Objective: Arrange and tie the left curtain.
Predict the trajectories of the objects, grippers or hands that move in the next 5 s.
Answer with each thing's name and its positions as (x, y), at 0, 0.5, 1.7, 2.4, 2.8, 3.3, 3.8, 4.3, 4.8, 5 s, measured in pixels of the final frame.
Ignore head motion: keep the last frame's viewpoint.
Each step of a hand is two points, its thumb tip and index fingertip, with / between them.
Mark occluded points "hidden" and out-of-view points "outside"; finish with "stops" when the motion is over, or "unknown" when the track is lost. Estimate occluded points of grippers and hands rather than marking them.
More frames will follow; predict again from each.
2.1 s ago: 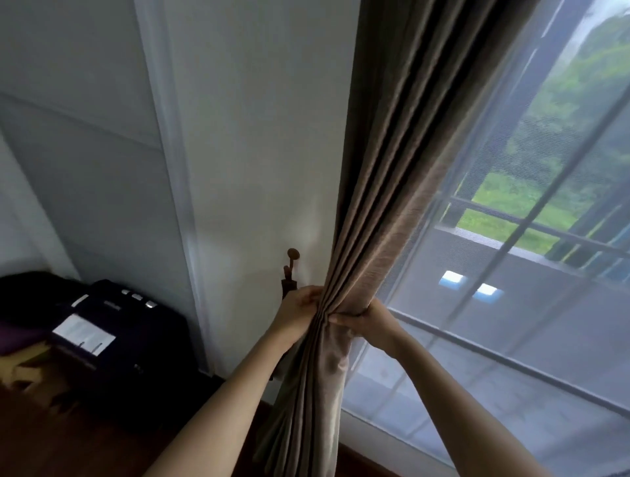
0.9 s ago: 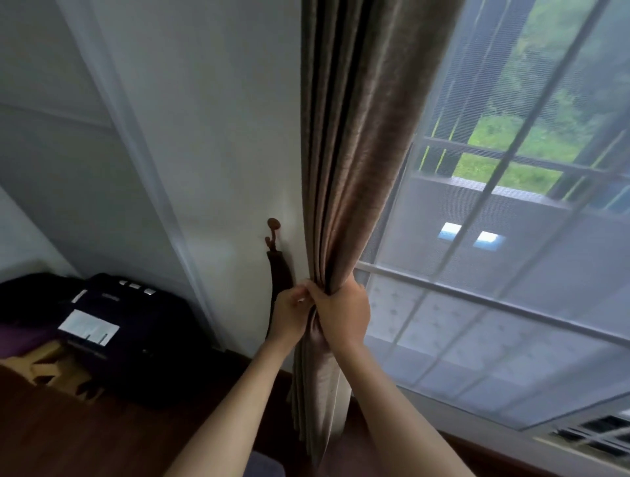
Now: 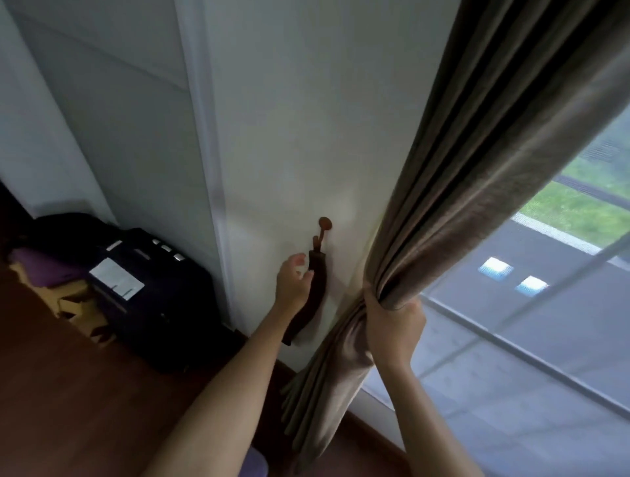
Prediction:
brown pleated curtain: (443, 211) (433, 212) (433, 190) (435, 195) (430, 200) (427, 204) (415, 212) (426, 215) (439, 210) (435, 208)
brown fabric tieback: (313, 295) (308, 318) (337, 301) (340, 291) (358, 331) (374, 331) (329, 305) (334, 311) (339, 305) (336, 304)
left hand: (313, 268)/(306, 257) (305, 308)/(295, 293) (365, 323)/(349, 283) (373, 319)/(360, 285) (369, 314)/(358, 294) (373, 314)/(356, 294) (363, 323)/(343, 295) (329, 318)/(319, 286) (340, 313)/(345, 319) (333, 314)/(342, 321)
right hand: (370, 285)/(381, 299) (371, 281)/(377, 296) (354, 271)/(369, 286) (347, 279)/(361, 282) (396, 323)/(385, 290) (396, 304)/(385, 301) (350, 327)/(342, 309) (343, 297)/(342, 288) (355, 296)/(353, 300) (354, 292)/(357, 299)

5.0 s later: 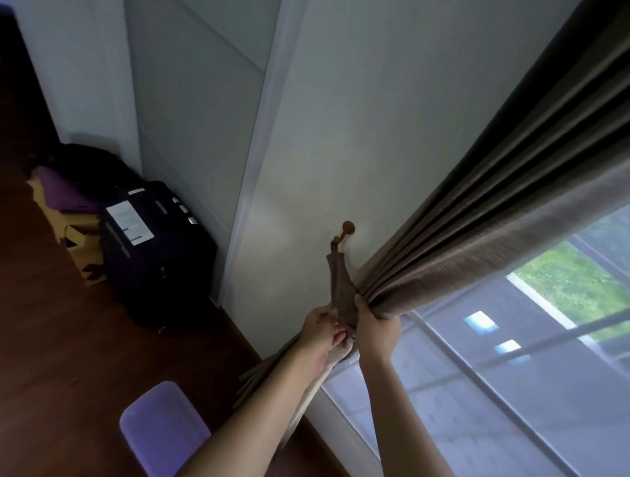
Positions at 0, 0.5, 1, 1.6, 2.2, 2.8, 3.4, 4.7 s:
brown pleated curtain: (458, 241) (463, 240) (440, 235) (434, 237) (415, 229) (425, 222) (417, 229) (418, 235)
brown fabric tieback: (345, 300) (351, 300) (344, 313) (340, 314) (334, 313) (339, 313) (341, 320) (337, 314)
left hand: (336, 311)/(343, 318) (340, 282)/(346, 266) (342, 279)/(356, 268) (341, 287)/(344, 285) (325, 283)/(330, 282) (333, 273)/(329, 280) (320, 303)/(332, 286) (329, 364)/(339, 345)
right hand: (360, 296)/(362, 303) (363, 302)/(367, 306) (345, 301)/(351, 290) (336, 308)/(345, 295) (332, 321)/(345, 302) (337, 327)/(347, 306) (339, 334)/(349, 315) (339, 322)/(339, 332)

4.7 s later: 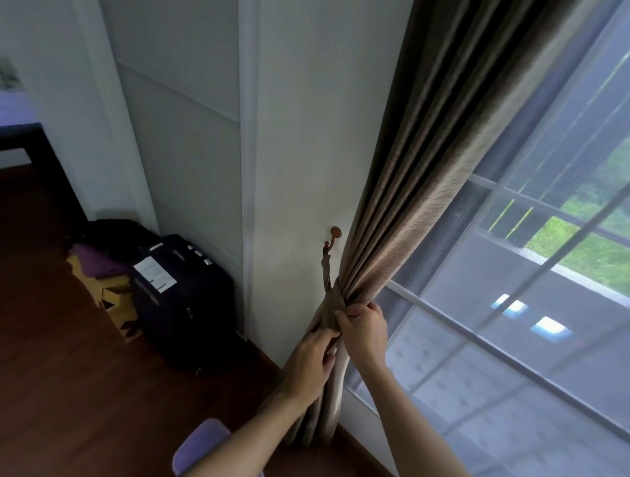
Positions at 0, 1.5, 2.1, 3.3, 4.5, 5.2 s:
brown pleated curtain: (389, 221) (403, 224) (396, 222) (406, 211) (398, 215) (397, 220)
brown fabric tieback: (336, 305) (362, 321) (361, 310) (344, 307) (336, 305) (343, 305)
left hand: (338, 350)/(343, 332) (359, 313)/(359, 279) (364, 307)/(365, 283) (339, 282)/(354, 282) (325, 256)/(327, 257) (327, 241)/(333, 244)
right hand: (339, 311)/(341, 320) (379, 329)/(372, 326) (392, 323)/(378, 322) (369, 290)/(369, 288) (326, 313)/(333, 304) (336, 309)/(341, 301)

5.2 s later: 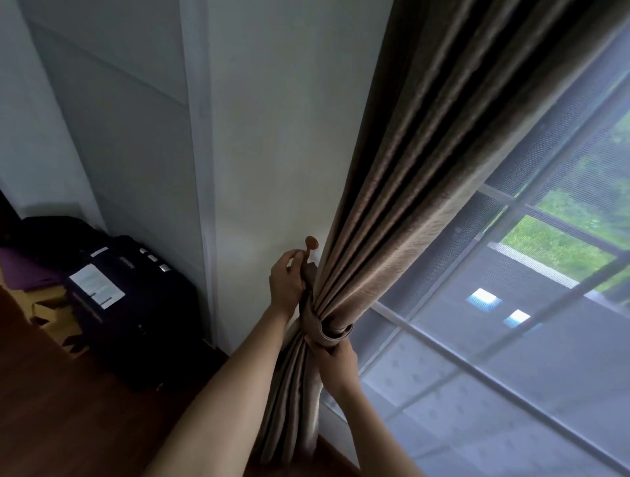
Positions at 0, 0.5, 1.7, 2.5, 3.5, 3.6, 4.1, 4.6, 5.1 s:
brown pleated curtain: (384, 231) (366, 233) (378, 237) (386, 235) (400, 232) (404, 220) (422, 198) (421, 208) (410, 219)
brown fabric tieback: (320, 329) (307, 331) (330, 337) (328, 330) (331, 330) (331, 330) (331, 330) (331, 327) (330, 322)
left hand: (300, 254)/(308, 257) (304, 252)/(302, 265) (317, 329)/(324, 316) (305, 313)/(316, 297) (326, 314)/(320, 302) (324, 302)/(321, 297) (327, 308)/(330, 296) (314, 312)/(333, 303) (316, 295)/(323, 288)
right hand: (312, 339)/(319, 328) (304, 346)/(311, 340) (325, 350)/(336, 336) (332, 355)/(348, 339) (364, 324)/(363, 329) (374, 334)/(366, 335) (352, 322)/(347, 330) (335, 325)/(347, 326) (351, 334)/(351, 326)

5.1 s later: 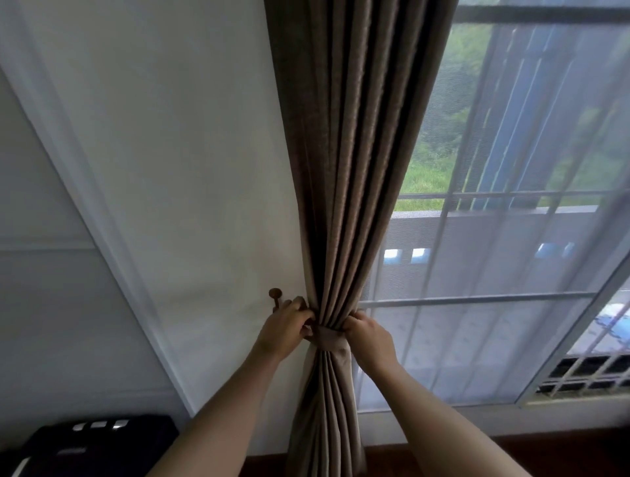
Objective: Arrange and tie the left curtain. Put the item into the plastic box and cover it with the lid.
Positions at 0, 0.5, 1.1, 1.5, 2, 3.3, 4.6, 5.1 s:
brown pleated curtain: (343, 236) (340, 237) outside stops
left hand: (311, 326)/(310, 318) (320, 322)/(315, 319) (295, 350)/(287, 346) (304, 409)/(281, 342) outside outside outside outside
right hand: (351, 334)/(346, 329) (357, 308)/(357, 317) (364, 343)/(368, 337) (370, 431)/(382, 365) outside outside outside outside

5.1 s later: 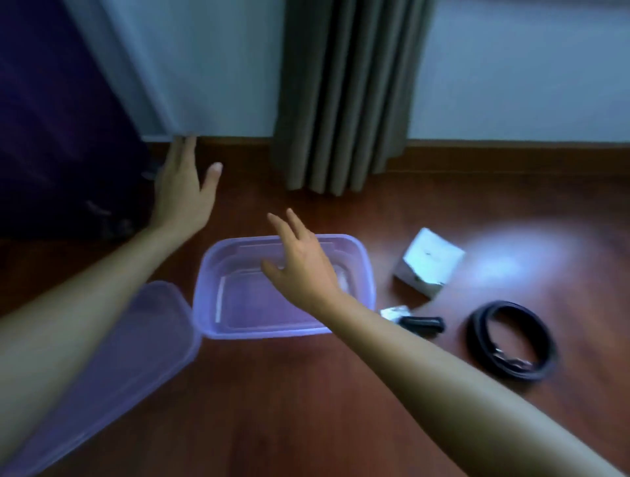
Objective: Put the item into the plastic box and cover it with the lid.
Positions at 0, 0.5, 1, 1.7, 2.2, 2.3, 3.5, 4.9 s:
small white carton: (429, 262) (429, 262) (424, 243) (237, 277) (245, 273) (244, 273) (235, 279) (235, 279)
coiled black belt: (511, 341) (511, 341) (511, 341) (511, 341) (511, 341) (511, 341) (511, 341) (318, 268)
left hand: (214, 163)/(190, 135) (402, 236)/(392, 216) (405, 239)/(401, 242) (212, 284)/(209, 272) (215, 272)/(213, 245) (204, 264)/(194, 242) (451, 257)/(454, 246) (290, 270)/(290, 257)
right hand: (263, 263)/(273, 215) (447, 264)/(478, 251) (436, 260)/(431, 245) (252, 287)/(255, 277) (263, 283)/(263, 274) (263, 283)/(263, 274) (532, 303)/(551, 299) (345, 266)/(346, 243)

